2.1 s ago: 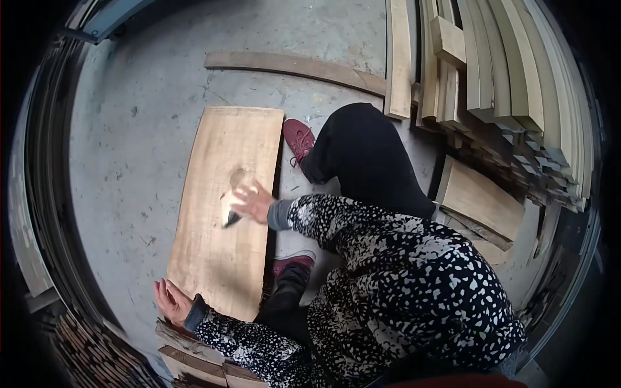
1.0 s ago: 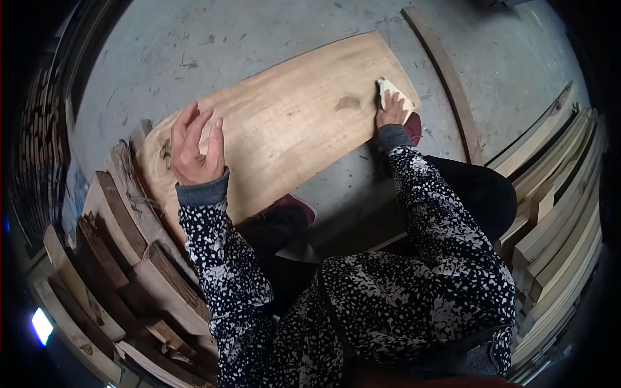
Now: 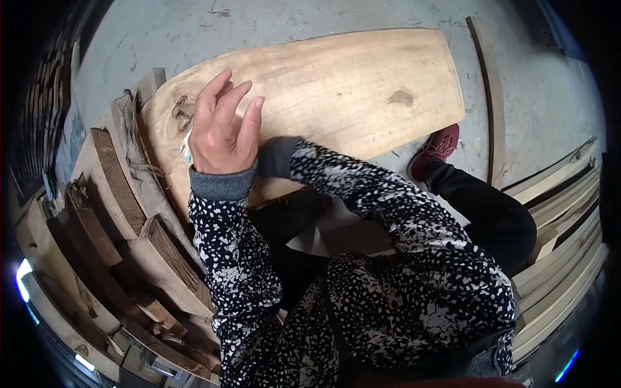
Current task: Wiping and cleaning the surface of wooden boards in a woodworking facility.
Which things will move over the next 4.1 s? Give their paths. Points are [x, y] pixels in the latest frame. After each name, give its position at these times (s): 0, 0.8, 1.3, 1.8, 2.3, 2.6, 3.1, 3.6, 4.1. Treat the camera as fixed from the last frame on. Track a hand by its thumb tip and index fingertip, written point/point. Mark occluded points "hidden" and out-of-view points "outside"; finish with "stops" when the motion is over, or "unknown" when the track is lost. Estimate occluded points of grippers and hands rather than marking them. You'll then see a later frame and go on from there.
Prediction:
folded sandpaper sheet: [186, 148] [323, 87] [471, 109] [302, 172] [321, 138] [200, 164] [316, 58] [447, 87] [407, 129]
left hand: [259, 99]/[250, 81] [278, 107]/[274, 88] [294, 105]/[286, 85] [243, 111]/[226, 96] [229, 137]/[211, 117] [219, 142]/[202, 127] [220, 135]/[206, 121] [232, 127]/[225, 115] [240, 185]/[254, 175]
right hand: [232, 128]/[216, 108] [343, 107]/[328, 85] [456, 116]/[464, 100] [324, 177]/[298, 167] [312, 152]/[300, 132] [225, 152]/[208, 137] [312, 72]/[297, 54] [437, 91]/[436, 82] [424, 131]/[413, 127]

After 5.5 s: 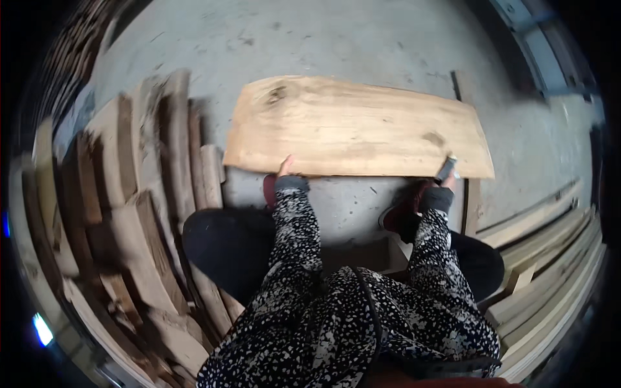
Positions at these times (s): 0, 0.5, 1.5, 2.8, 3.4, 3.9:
live-edge wooden slab with knots: [357, 128] [358, 136] [381, 124] [555, 76] stops
folded sandpaper sheet: [445, 170] [435, 175] [350, 126] hidden hidden hidden
left hand: [301, 148]/[306, 147] [286, 160]/[290, 162] [317, 135]/[303, 124] unknown
right hand: [464, 164]/[456, 158] [446, 168]/[437, 170] [345, 124]/[356, 127] unknown

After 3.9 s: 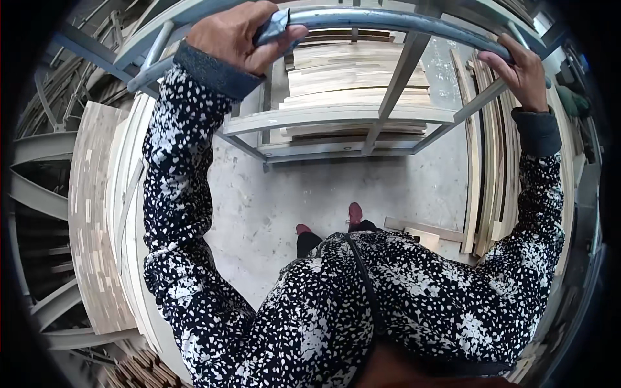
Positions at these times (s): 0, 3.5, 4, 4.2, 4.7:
folded sandpaper sheet: [275, 27] [233, 58] [215, 53] [232, 54] [223, 53]
metal cart loaded with boards: [344, 92] [340, 135] [336, 127] [336, 131] [351, 133]
left hand: [288, 37]/[274, 22] [241, 35]/[216, 44] [216, 37]/[215, 29] [227, 38]/[224, 31] [220, 38]/[212, 31]

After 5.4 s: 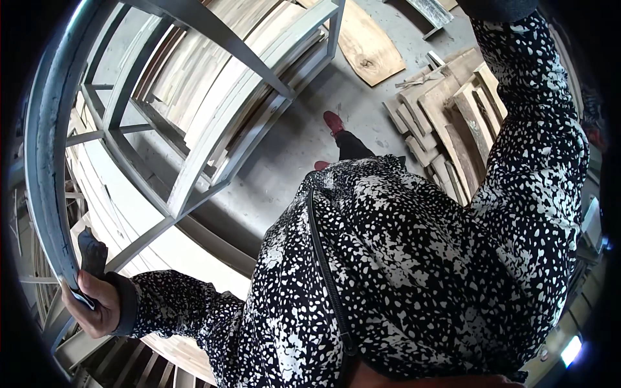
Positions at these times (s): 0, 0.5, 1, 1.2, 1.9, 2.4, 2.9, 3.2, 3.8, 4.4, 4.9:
folded sandpaper sheet: [91, 260] [94, 281] [98, 308] [92, 294] [85, 298] [105, 317] [113, 169] outside outside hidden hidden
metal cart loaded with boards: [209, 97] [202, 96] [203, 85] [211, 93] [224, 85] [219, 60] [220, 36] outside stops
left hand: [73, 271]/[64, 275] [82, 284]/[73, 280] [90, 335]/[81, 318] [67, 323]/[74, 296] [59, 331]/[65, 302] [69, 344]/[83, 316] [54, 297]/[42, 260] outside unknown

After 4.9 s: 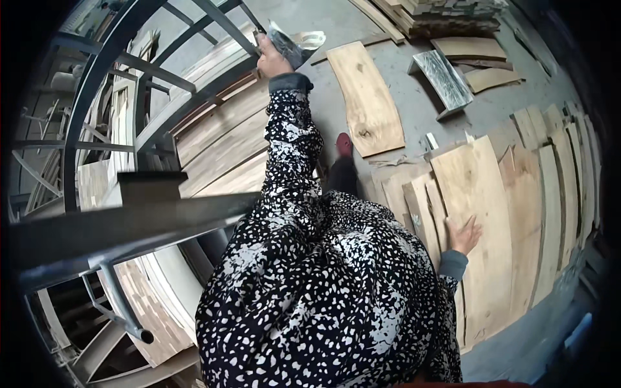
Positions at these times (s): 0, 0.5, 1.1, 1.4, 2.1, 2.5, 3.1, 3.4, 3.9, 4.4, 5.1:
folded sandpaper sheet: [294, 44] [226, 53] [219, 38] [229, 42] [283, 70] [367, 92] [401, 100] [422, 104] [393, 103] [380, 111] [346, 114]
laminated wooden board: [228, 163] [228, 163] [228, 163] [228, 163] [228, 163] [228, 163] [228, 163] [228, 163] [241, 150] [240, 148] [316, 94]
left hand: [257, 37]/[281, 39] [210, 59]/[219, 58] [208, 33]/[212, 35] [229, 36]/[217, 41] [269, 71]/[277, 71] [362, 99]/[367, 100] [403, 101]/[402, 108] [420, 104]/[421, 109] [394, 106]/[396, 109] [381, 114]/[379, 118] [340, 122]/[333, 119]
right hand: [450, 223]/[476, 218] [448, 246]/[472, 237] [458, 180]/[468, 170] [475, 136]/[480, 127] [439, 20]/[438, 20] outside [375, 9]/[373, 11] [309, 69]/[306, 70] [257, 125]/[261, 121] [262, 115]/[261, 115] [346, 51]/[343, 57]

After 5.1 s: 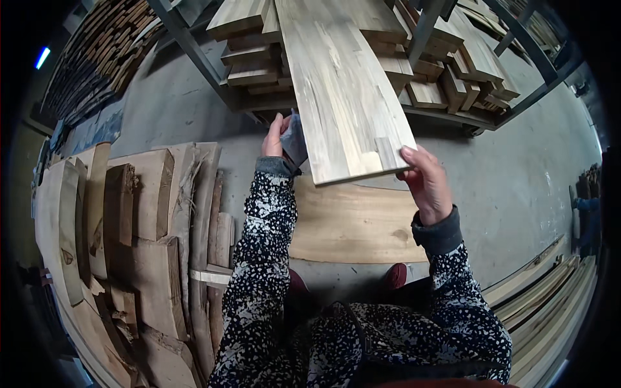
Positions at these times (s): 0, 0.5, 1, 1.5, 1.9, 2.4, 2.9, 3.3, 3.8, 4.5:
folded sandpaper sheet: [294, 139] [334, 175] [332, 246] [324, 280] [314, 315] [262, 324] [261, 323] [272, 325] [354, 264] [173, 281]
laminated wooden board: [340, 92] [375, 157] [336, 169] [386, 165] [302, 213] [276, 247] [270, 253] [268, 254] [256, 248] [247, 251]
left hand: [276, 117]/[293, 115] [346, 134]/[343, 129] [339, 216]/[327, 200] [371, 255]/[356, 240] [318, 295]/[302, 275] [236, 300]/[224, 287] [233, 301]/[218, 285] [228, 305]/[217, 289] [176, 326]/[169, 275] [153, 296]/[161, 267]
right hand: [409, 151]/[398, 148] [449, 240]/[437, 233] [410, 208]/[422, 199] [441, 149]/[412, 132] [372, 163]/[345, 169] [300, 267]/[309, 223] [291, 347]/[284, 329] [288, 322]/[277, 313] [365, 266]/[362, 254] [200, 289]/[174, 277]

